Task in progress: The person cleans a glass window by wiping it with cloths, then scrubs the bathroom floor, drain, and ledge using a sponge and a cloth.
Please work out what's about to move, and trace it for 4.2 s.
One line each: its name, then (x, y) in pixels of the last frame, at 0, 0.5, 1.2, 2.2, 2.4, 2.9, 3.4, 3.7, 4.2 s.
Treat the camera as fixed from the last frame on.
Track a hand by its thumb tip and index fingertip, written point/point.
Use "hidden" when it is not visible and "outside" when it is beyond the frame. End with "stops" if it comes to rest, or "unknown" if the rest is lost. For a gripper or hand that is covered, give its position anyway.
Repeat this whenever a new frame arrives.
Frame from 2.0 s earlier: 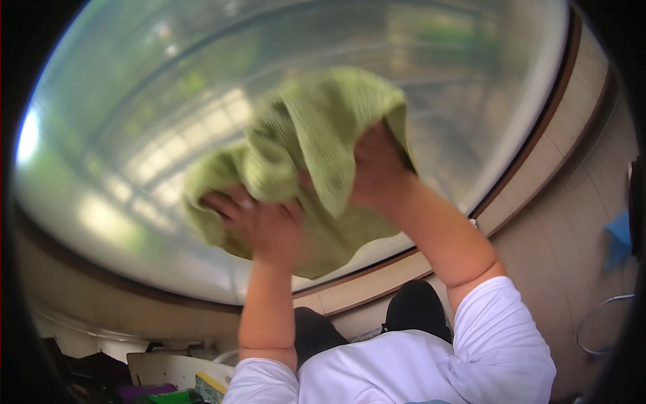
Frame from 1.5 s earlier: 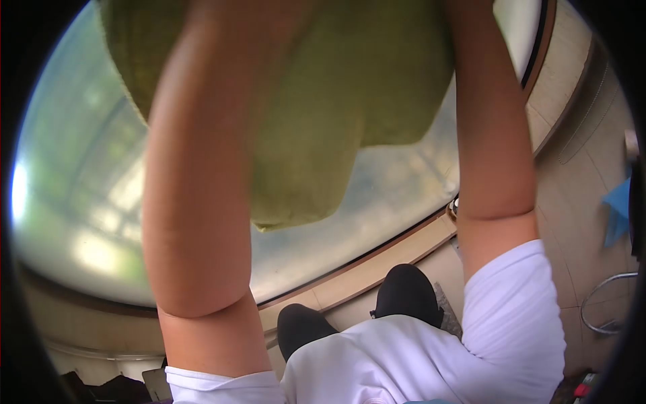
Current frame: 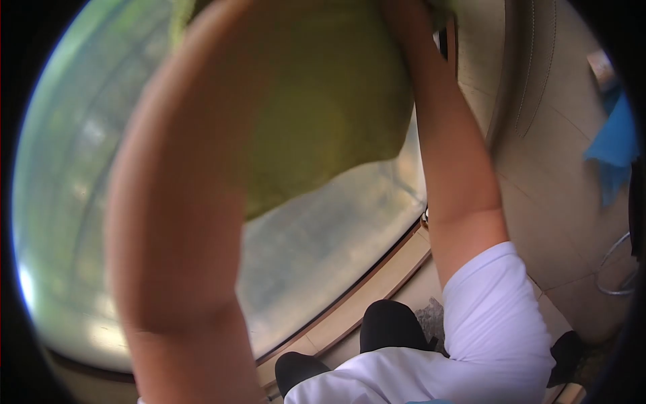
light green cloth: (318, 101) (379, 169) (388, 243) (363, 268) (348, 288) (277, 344) (293, 329) (271, 343) (201, 364)
left hand: outside (410, 162)/(418, 142) unknown
right hand: outside (414, 155)/(417, 146) (417, 220)/(414, 210) (379, 225)/(383, 217) (355, 241)/(360, 233) (276, 317)/(270, 317) (307, 303)/(303, 302) (282, 324)/(283, 323) (204, 353)/(200, 350)

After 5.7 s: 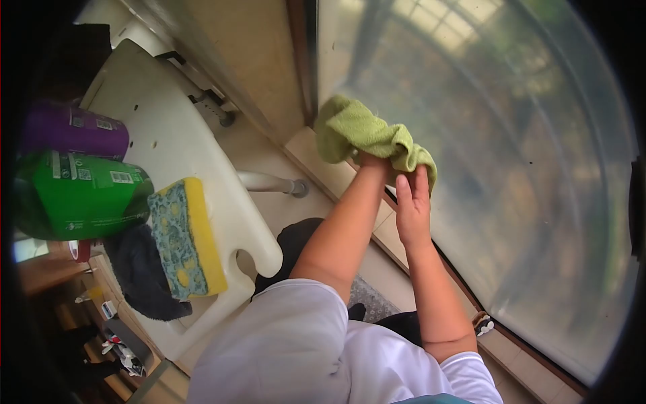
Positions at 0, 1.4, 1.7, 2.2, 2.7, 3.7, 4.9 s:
light green cloth: (373, 136) hidden hidden hidden hidden hidden (521, 391)
yellow sponge with blue-green scouring side: (187, 238) hidden hidden hidden hidden (178, 226) (200, 360)
dark grey cloth: (141, 275) hidden hidden hidden hidden (118, 264) (178, 369)

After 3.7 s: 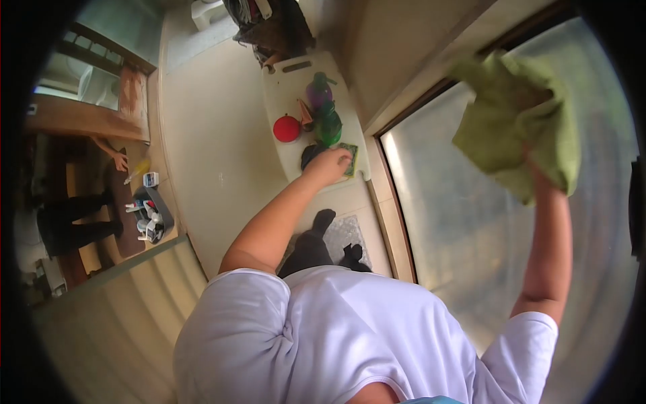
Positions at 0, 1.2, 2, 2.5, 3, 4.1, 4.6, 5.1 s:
light green cloth: (517, 121) (426, 239) (247, 248) (220, 202) (240, 167) (221, 281) stops
yellow sponge with blue-green scouring side: (347, 159) (283, 214) (219, 313) (192, 281) (169, 223) (201, 229) (241, 251) (282, 243)
dark grey cloth: (313, 156) (263, 217) (211, 323) (179, 285) (156, 221) (197, 225) (232, 249) hidden
left hand: (347, 161)/(348, 157) (279, 247)/(265, 238) (209, 331)/(204, 332) (179, 293)/(170, 292) (149, 233)/(142, 226) (157, 289)/(164, 274) (190, 315)/(200, 300) (224, 310)/(238, 289)
right hand: (529, 106)/(537, 90) (432, 233)/(436, 226) (256, 231)/(264, 213) (229, 186)/(236, 176) (266, 168)/(270, 159) (209, 374)/(216, 374) (198, 367)/(203, 366) (193, 360)/(198, 359)

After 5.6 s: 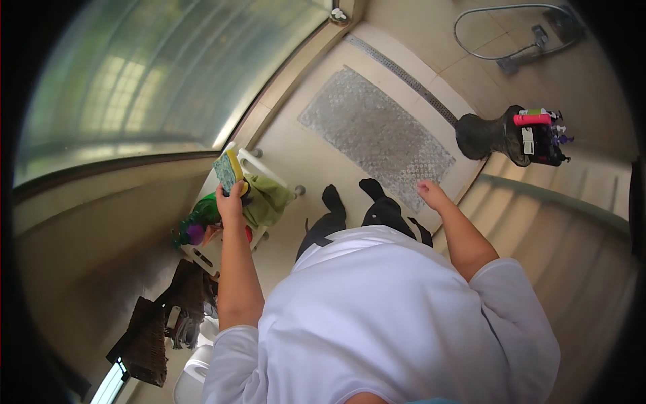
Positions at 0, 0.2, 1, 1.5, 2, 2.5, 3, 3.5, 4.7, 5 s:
yellow sponge with blue-green scouring side: (229, 172) (230, 172) (271, 197) (311, 277) (314, 281) (308, 266) (309, 268) (311, 239) (279, 199) (261, 215)
dark grey cloth: hidden hidden hidden (310, 287) (306, 290) (295, 270) (297, 270) (299, 241) (267, 212) (254, 228)
left hand: (240, 182)/(228, 179) (240, 183)/(227, 182) (288, 203)/(271, 210) (324, 277)/(314, 285) (326, 285)/(313, 288) (321, 275)/(303, 274) (321, 279)/(303, 275) (324, 252)/(303, 247) (297, 206)/(276, 215) (278, 219)/(263, 229)
right hand: (417, 190)/(418, 184) (427, 197)/(427, 192) (422, 101)/(420, 98) (341, 138)/(335, 133) (402, 148)/(399, 141) (393, 168)/(388, 161) (440, 175)/(438, 168) (438, 149)/(436, 142) (382, 102)/(377, 99) (309, 137)/(301, 133)

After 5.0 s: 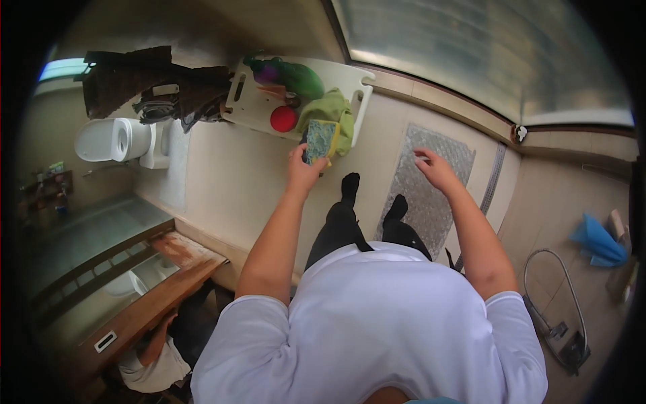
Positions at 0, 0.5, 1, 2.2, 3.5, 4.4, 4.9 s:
yellow sponge with blue-green scouring side: (321, 141) (304, 123) (322, 112) (443, 187) (479, 271) (484, 250) (490, 223)
dark grey cloth: (305, 139) (280, 115) (294, 104) (345, 96) hidden hidden hidden
left hand: (326, 161)/(307, 148) (300, 141)/(285, 125) (310, 129)/(299, 112) (337, 113)/(340, 94) (480, 197)/(484, 196) unknown
right hand: (417, 162)/(416, 151) (321, 130)/(320, 115) (332, 126)/(338, 118) (441, 200)/(441, 187) (480, 272)/(479, 273) (479, 248)/(482, 248) (485, 224)/(489, 223)

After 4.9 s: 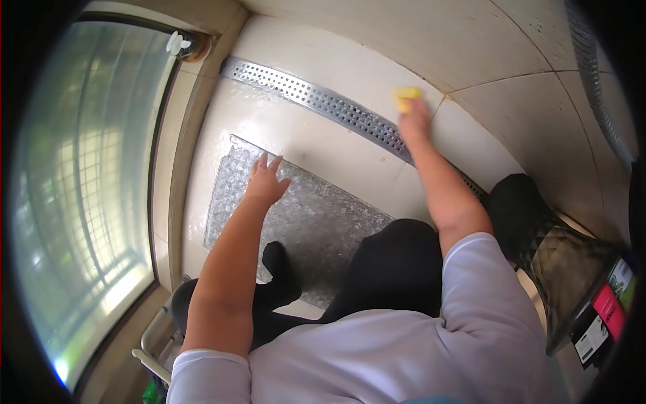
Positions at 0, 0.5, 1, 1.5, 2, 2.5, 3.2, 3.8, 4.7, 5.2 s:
yellow sponge with blue-green scouring side: (408, 98) (435, 98) (438, 130) (436, 112) (289, 85) (270, 75) (254, 54) (295, 85) (377, 168) (276, 148)
left hand: (286, 183)/(279, 157) (269, 180)/(237, 168) (268, 192)/(243, 168) (173, 134)/(168, 126) (180, 139)/(172, 126) (178, 137)/(171, 126) (178, 136)/(170, 125) (180, 136)/(172, 124) (277, 193)/(241, 164) (279, 189)/(240, 165)
right hand: (408, 113)/(407, 103) (427, 109)/(431, 102) (428, 135)/(431, 129) (429, 120)/(442, 111) (304, 91)/(289, 78) (285, 77)/(269, 70) (268, 54)/(251, 49) (306, 90)/(300, 79) (369, 176)/(373, 170) (289, 160)/(278, 152)

